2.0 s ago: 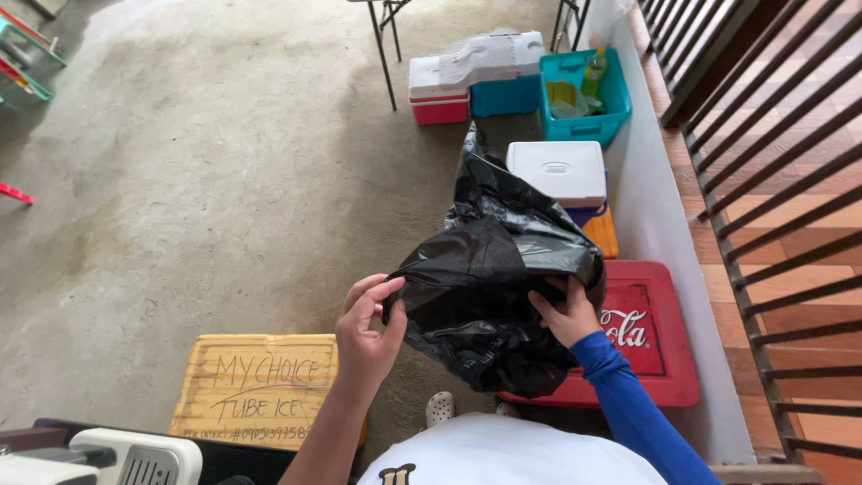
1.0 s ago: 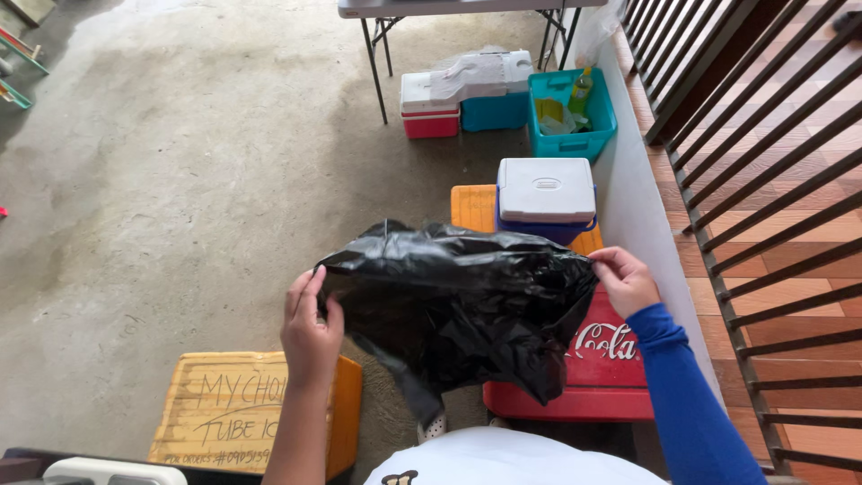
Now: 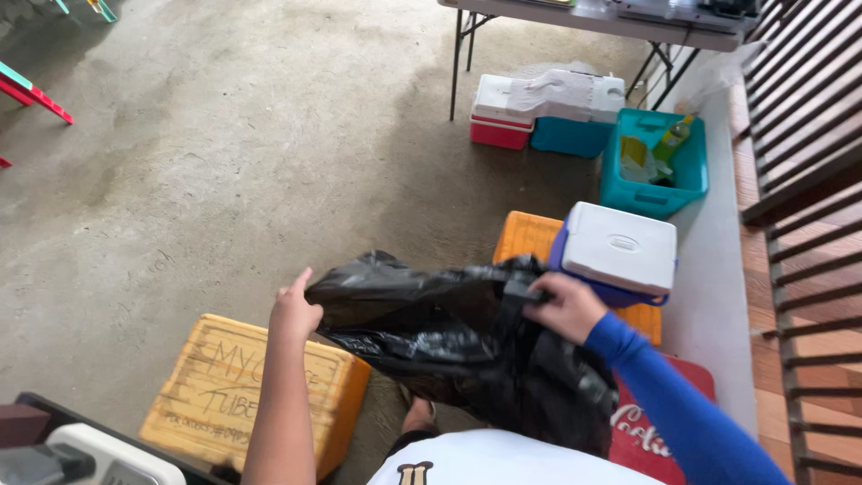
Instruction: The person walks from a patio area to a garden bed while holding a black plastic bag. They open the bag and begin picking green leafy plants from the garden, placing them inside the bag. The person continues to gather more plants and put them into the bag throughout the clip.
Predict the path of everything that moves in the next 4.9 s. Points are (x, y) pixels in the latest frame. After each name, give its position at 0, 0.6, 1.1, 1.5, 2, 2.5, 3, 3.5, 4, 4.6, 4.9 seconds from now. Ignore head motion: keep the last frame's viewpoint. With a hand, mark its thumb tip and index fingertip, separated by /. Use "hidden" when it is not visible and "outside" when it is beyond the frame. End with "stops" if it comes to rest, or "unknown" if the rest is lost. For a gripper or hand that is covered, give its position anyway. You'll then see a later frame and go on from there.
black plastic garbage bag: (465, 344) (331, 188) (341, 174) (314, 75) outside outside outside outside outside outside outside
left hand: (312, 310)/(304, 273) (168, 191)/(151, 181) (264, 188)/(259, 178) (218, 68)/(233, 68) outside outside outside outside outside outside outside
right hand: (530, 313)/(533, 295) (386, 82)/(398, 60) (422, 150)/(433, 152) (390, 14)/(389, 21) outside outside outside outside outside outside outside

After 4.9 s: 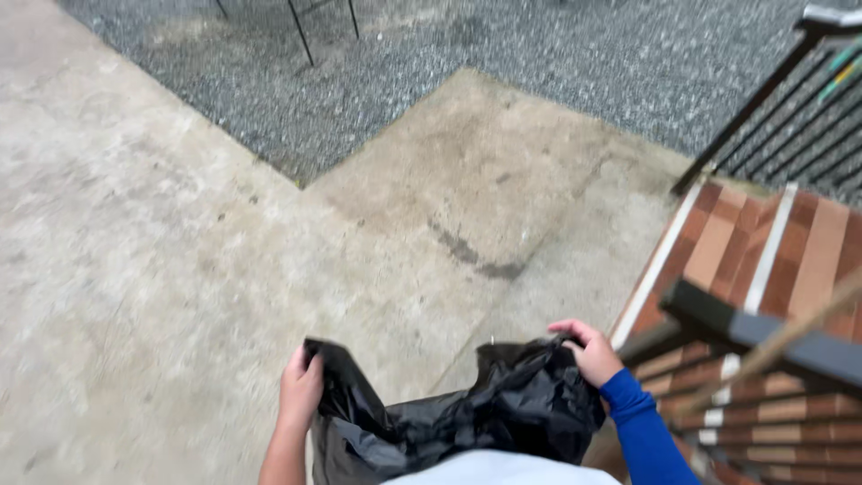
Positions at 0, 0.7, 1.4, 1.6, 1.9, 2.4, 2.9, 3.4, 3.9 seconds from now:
black plastic garbage bag: (465, 415) (465, 138) (480, 22) (479, 6) outside outside outside outside outside
left hand: (321, 352)/(324, 346) (389, 94)/(386, 102) (406, 3)/(405, 13) outside outside outside outside outside outside
right hand: (561, 345)/(551, 331) (559, 105)/(555, 105) outside/(527, 4) outside outside outside outside outside outside

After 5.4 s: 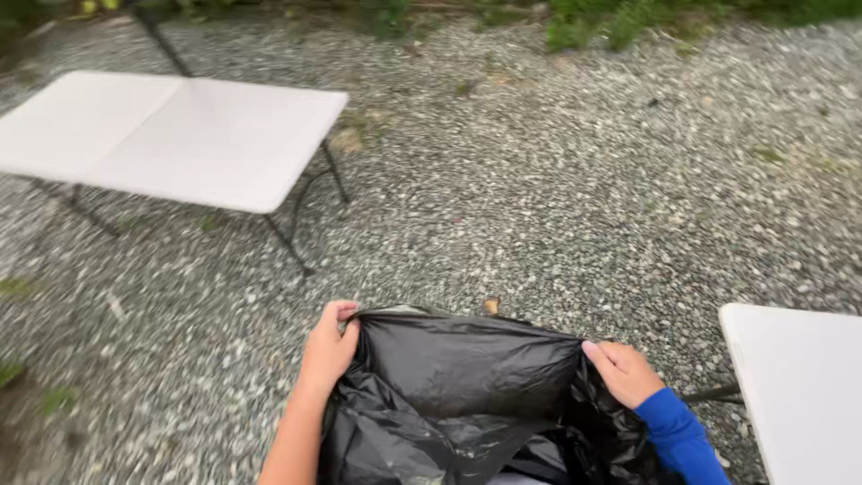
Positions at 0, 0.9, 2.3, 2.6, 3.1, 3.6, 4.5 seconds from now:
black plastic garbage bag: (471, 397) (491, 102) outside outside outside outside outside
left hand: (353, 317)/(352, 305) (444, 86)/(433, 51) outside outside outside outside outside
right hand: (587, 344)/(600, 361) (533, 100)/(541, 104) outside outside outside outside outside

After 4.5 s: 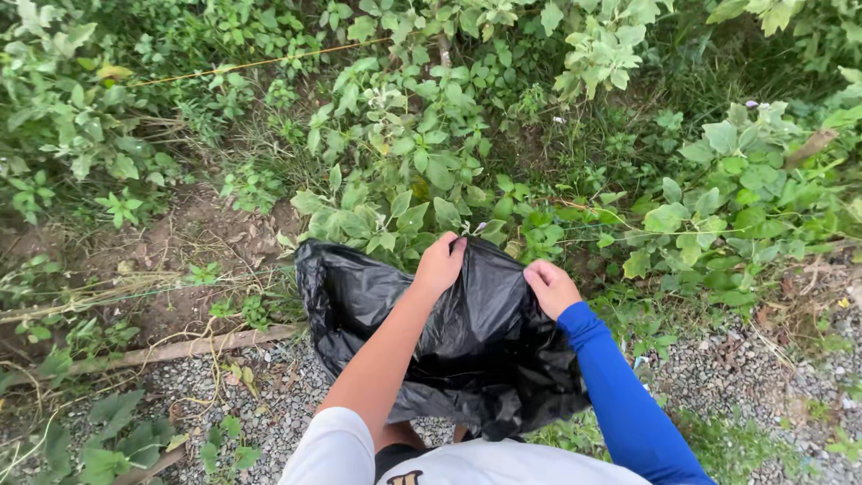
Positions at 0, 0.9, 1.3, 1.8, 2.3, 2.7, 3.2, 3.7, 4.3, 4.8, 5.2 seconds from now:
black plastic garbage bag: (451, 337) (426, 308) (426, 310) (430, 308) (440, 311) (434, 312) (437, 314) (433, 316) (438, 316) (437, 323) (448, 322)
left hand: (463, 240)/(460, 242) (493, 245)/(481, 231) (493, 239)/(483, 231) (497, 244)/(487, 229) (500, 246)/(498, 229) (497, 239)/(491, 224) (505, 242)/(497, 228) (499, 240)/(490, 225) (516, 251)/(504, 241) (503, 241)/(485, 225) (461, 229)/(446, 216)
right hand: (527, 274)/(529, 277) (515, 242)/(523, 249) (511, 239)/(519, 247) (517, 244)/(526, 252) (515, 275)/(521, 281) (514, 271)/(516, 266) (517, 268)/(514, 261) (504, 262)/(515, 266) (522, 285)/(526, 286) (523, 273)/(531, 275) (538, 274)/(556, 238)

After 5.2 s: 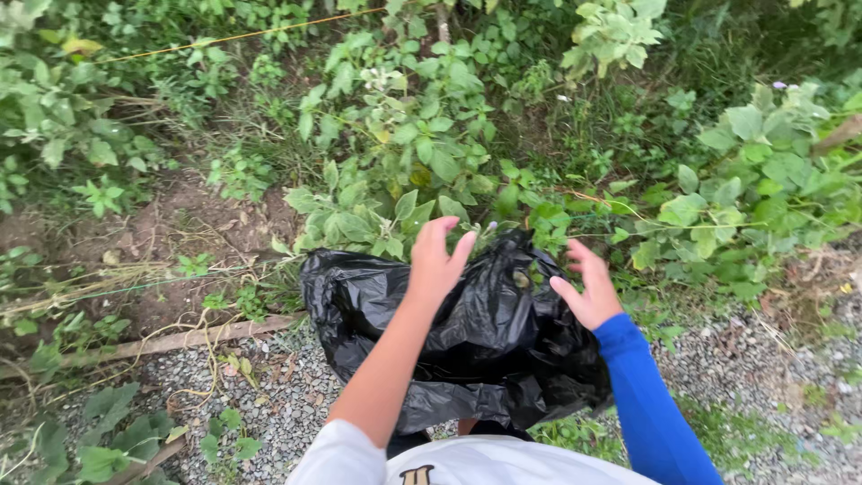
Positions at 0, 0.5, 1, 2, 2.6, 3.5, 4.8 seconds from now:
black plastic garbage bag: (458, 337) (457, 328) (421, 342) (416, 312) (365, 309) (388, 299) (387, 303)
left hand: (471, 236)/(454, 220) (331, 296)/(334, 295) (280, 288)/(278, 285) (298, 288)/(311, 290) (248, 279)/(255, 280) (265, 243)/(264, 253) (259, 238)/(262, 250)
right hand: (553, 282)/(573, 242) (508, 330)/(516, 299) (266, 297)/(273, 256) (270, 239)/(271, 223) (238, 282)/(241, 271) (255, 272)/(254, 267) (261, 265)/(262, 262)

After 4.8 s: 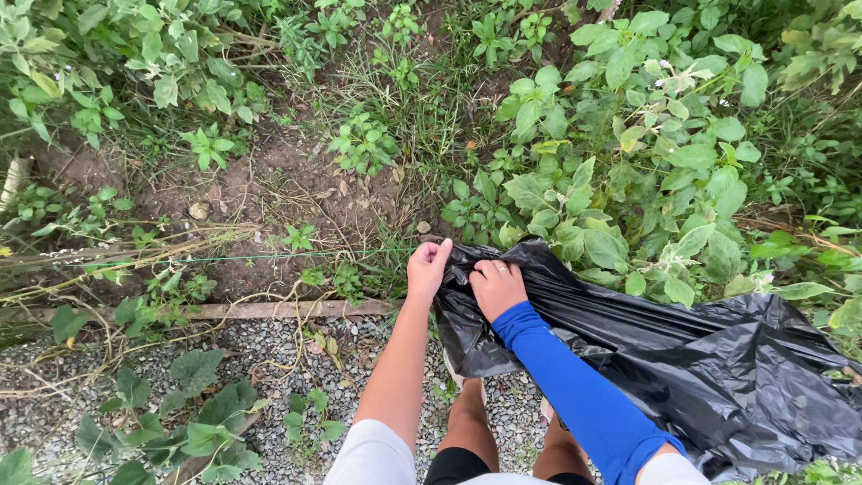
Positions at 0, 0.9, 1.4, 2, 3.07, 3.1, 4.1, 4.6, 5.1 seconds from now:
black plastic garbage bag: (653, 364) (656, 358) (665, 372) (725, 404) (716, 391) (720, 392) (689, 382) (772, 404) (689, 394)
left hand: (448, 242)/(445, 253) (453, 276)/(453, 274) (447, 295)/(433, 290) (697, 356)/(700, 337) (855, 334)/(830, 331) (856, 334)/(832, 331) (812, 321)/(788, 318) (840, 347)/(831, 332) outside
right hand: (474, 282)/(474, 279) (473, 284)/(477, 285) (473, 303)/(476, 284) (775, 427)/(802, 397) (787, 357)/(770, 348) (790, 359)/(774, 349) (765, 343)/(763, 341) outside outside

